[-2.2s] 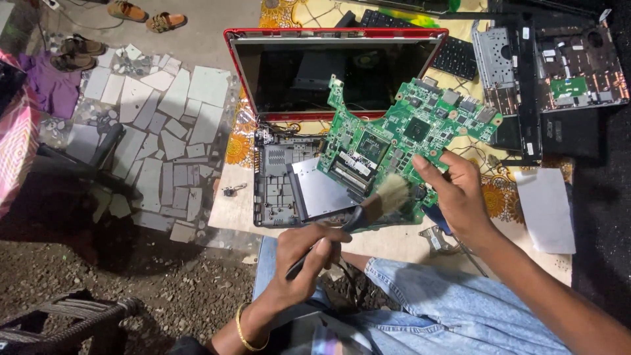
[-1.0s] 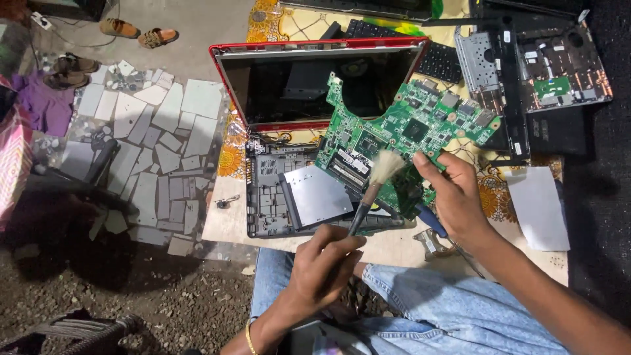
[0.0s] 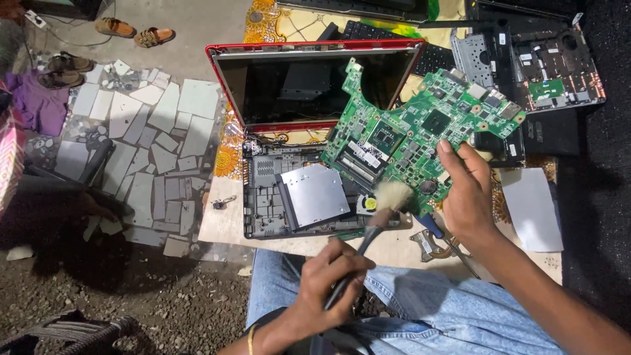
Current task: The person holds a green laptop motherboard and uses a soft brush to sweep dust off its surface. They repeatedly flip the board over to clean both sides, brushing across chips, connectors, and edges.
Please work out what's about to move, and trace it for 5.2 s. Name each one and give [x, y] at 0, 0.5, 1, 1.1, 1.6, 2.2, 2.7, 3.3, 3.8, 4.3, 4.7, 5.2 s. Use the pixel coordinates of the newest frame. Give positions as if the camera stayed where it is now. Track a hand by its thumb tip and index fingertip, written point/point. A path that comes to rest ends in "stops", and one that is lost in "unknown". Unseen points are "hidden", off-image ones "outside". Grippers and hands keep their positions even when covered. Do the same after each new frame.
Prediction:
green laptop motherboard: [409, 141] [406, 150] [419, 149] [425, 147] [424, 146] [419, 150] [416, 153] [417, 160] [408, 173] stops
paintbrush with dark handle: [371, 235] [332, 203] [305, 208] [317, 217] [296, 211] [310, 215] [348, 236] [322, 247] [312, 240] [323, 230] [318, 225] [326, 244]
left hand: [358, 276]/[370, 268] [336, 250]/[341, 239] [307, 246]/[307, 241] [315, 253]/[313, 243] [268, 235]/[278, 236] [290, 233]/[298, 233] [337, 266]/[343, 270] [305, 274]/[322, 275] [290, 263]/[306, 274] [314, 260]/[323, 266] [302, 259]/[315, 257] [308, 261]/[316, 272]
right hand: [443, 147]/[460, 143] [443, 143]/[441, 176] [462, 132]/[461, 132] [466, 133]/[470, 130] [466, 131]/[469, 129] [460, 134]/[460, 154] [453, 134]/[463, 163] [453, 137]/[467, 164] [439, 155]/[457, 178] [432, 154]/[456, 178] stops

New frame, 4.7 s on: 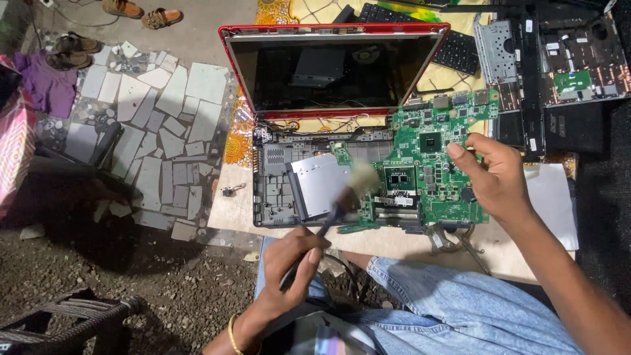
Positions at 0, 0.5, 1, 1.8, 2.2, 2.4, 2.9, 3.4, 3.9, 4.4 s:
green laptop motherboard: [420, 167] [420, 167] [405, 186] [393, 202] [393, 194] [404, 182] [409, 175] [407, 175] [401, 181] [413, 164]
paintbrush with dark handle: [333, 217] [340, 236] [347, 201] [362, 216] [352, 227] [346, 264] [373, 233] [361, 227] [352, 250] [284, 192]
left hand: [316, 251]/[329, 249] [322, 253]/[328, 264] [333, 251]/[343, 241] [340, 254]/[350, 235] [337, 256]/[346, 248] [325, 267]/[336, 267] [357, 262]/[366, 249] [338, 263]/[350, 250] [340, 253]/[336, 272] [294, 244]/[300, 227]
right hand: [453, 147]/[478, 171] [454, 146]/[475, 173] [434, 162]/[449, 185] [419, 174]/[421, 195] [418, 167]/[442, 191] [434, 154]/[451, 181] [443, 147]/[462, 175] [438, 150]/[456, 180] [430, 156]/[449, 183] [447, 138]/[457, 158]

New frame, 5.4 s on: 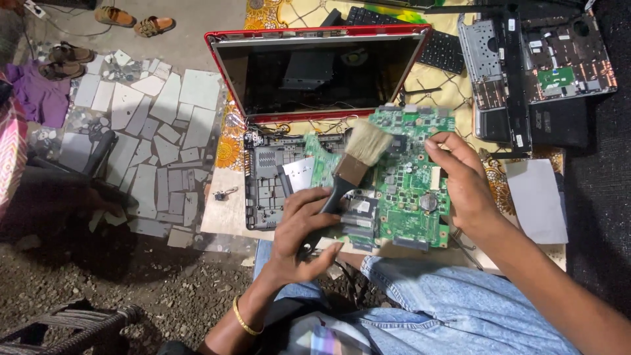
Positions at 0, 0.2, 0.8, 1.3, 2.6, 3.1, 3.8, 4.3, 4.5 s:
green laptop motherboard: [387, 179] [393, 166] [400, 153] [386, 172] [380, 180] [379, 176] [391, 169] [394, 162] [401, 155]
paintbrush with dark handle: [339, 189] [338, 193] [363, 243] [325, 196] [287, 179] [365, 225] [304, 229] [353, 258] [333, 232]
left hand: [342, 243]/[340, 220] [319, 242]/[339, 222] [335, 280]/[351, 264] [344, 232]/[347, 221] [271, 192]/[288, 187] [336, 262]/[349, 247] [285, 252]/[285, 263] [335, 281]/[345, 278] [313, 261]/[320, 265]
right hand: [432, 143]/[427, 143] [440, 137]/[440, 136] [444, 138]/[447, 137] [432, 140]/[433, 135] [423, 155]/[427, 176] [417, 156]/[450, 182] [439, 146]/[455, 174] [447, 141]/[468, 175] [459, 135]/[472, 168]

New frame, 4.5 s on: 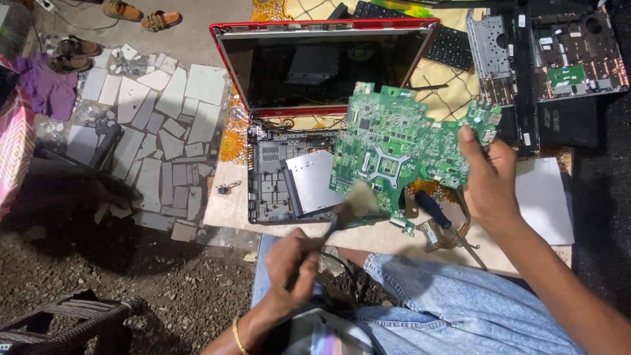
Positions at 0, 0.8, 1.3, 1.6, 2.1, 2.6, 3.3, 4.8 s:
green laptop motherboard: [404, 151] [417, 147] [422, 139] [441, 133] [424, 125] [423, 118] [420, 120] [488, 92]
paintbrush with dark handle: [333, 227] [258, 177] [255, 181] [312, 193] [306, 189] [318, 177] [309, 174] [260, 144]
left hand: [313, 255]/[320, 260] [237, 226]/[239, 207] [287, 230]/[284, 229] [280, 223]/[281, 211] [278, 225]/[272, 207] [290, 212]/[290, 196] [281, 207]/[281, 193] [217, 199]/[222, 173]
right hand: [464, 131]/[475, 165] [479, 138]/[491, 129] [489, 133]/[500, 101] [485, 140]/[517, 90] [475, 137]/[511, 90] [475, 138]/[511, 93] [473, 135]/[506, 93] [565, 113]/[572, 105]

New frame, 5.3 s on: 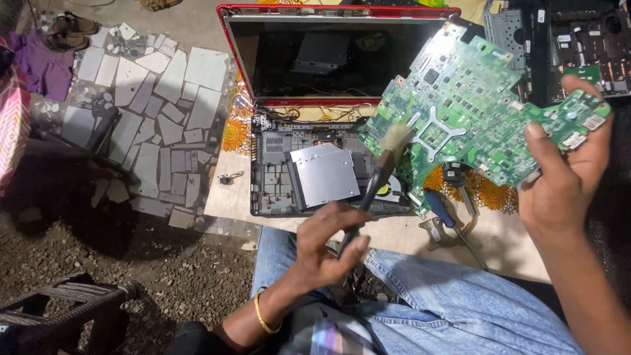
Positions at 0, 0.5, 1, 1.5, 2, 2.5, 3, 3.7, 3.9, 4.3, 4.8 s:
green laptop motherboard: [466, 113] [454, 117] [433, 143] [430, 159] [415, 185] [421, 185] [414, 175] [377, 219] [364, 224] [368, 220] [366, 206]
paintbrush with dark handle: [377, 180] [354, 213] [370, 241] [352, 207] [321, 180] [327, 190] [296, 172] [312, 178] [305, 171] [292, 163] [295, 157]
left hand: [366, 239]/[370, 222] [323, 213]/[341, 226] [336, 245]/[352, 259] [321, 230]/[336, 239] [295, 226]/[309, 224] [305, 233]/[317, 236] [285, 236]/[297, 227] [268, 204]/[301, 215] [287, 196]/[277, 227] [291, 192]/[279, 221] [281, 183]/[303, 195]
right hand: [527, 127]/[570, 87] [510, 132]/[543, 93] [487, 144]/[505, 104] [490, 140]/[493, 110] [464, 158]/[451, 132] [479, 156]/[463, 131] [455, 173]/[456, 128] [458, 268]/[409, 243] [432, 268]/[393, 253] [447, 226]/[415, 220] [428, 246]/[416, 227]

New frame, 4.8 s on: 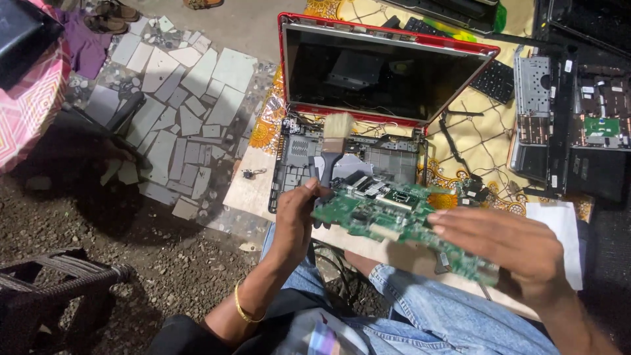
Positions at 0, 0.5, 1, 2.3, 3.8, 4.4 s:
green laptop motherboard: [394, 215] [381, 237] [385, 230] [365, 194] [367, 184] [371, 182]
paintbrush with dark handle: [329, 161] [332, 158] [345, 165] [299, 136] [291, 142] [294, 140]
left hand: [313, 183]/[331, 197] [316, 186]/[328, 188] [320, 186]/[328, 191] [291, 191]/[299, 195] [298, 199]/[306, 201] [300, 194]/[307, 202]
right hand: [454, 259]/[443, 240] [422, 303]/[398, 282] [420, 294]/[398, 287] [416, 237]/[446, 202] [446, 204]/[434, 178] [451, 207]/[442, 178]

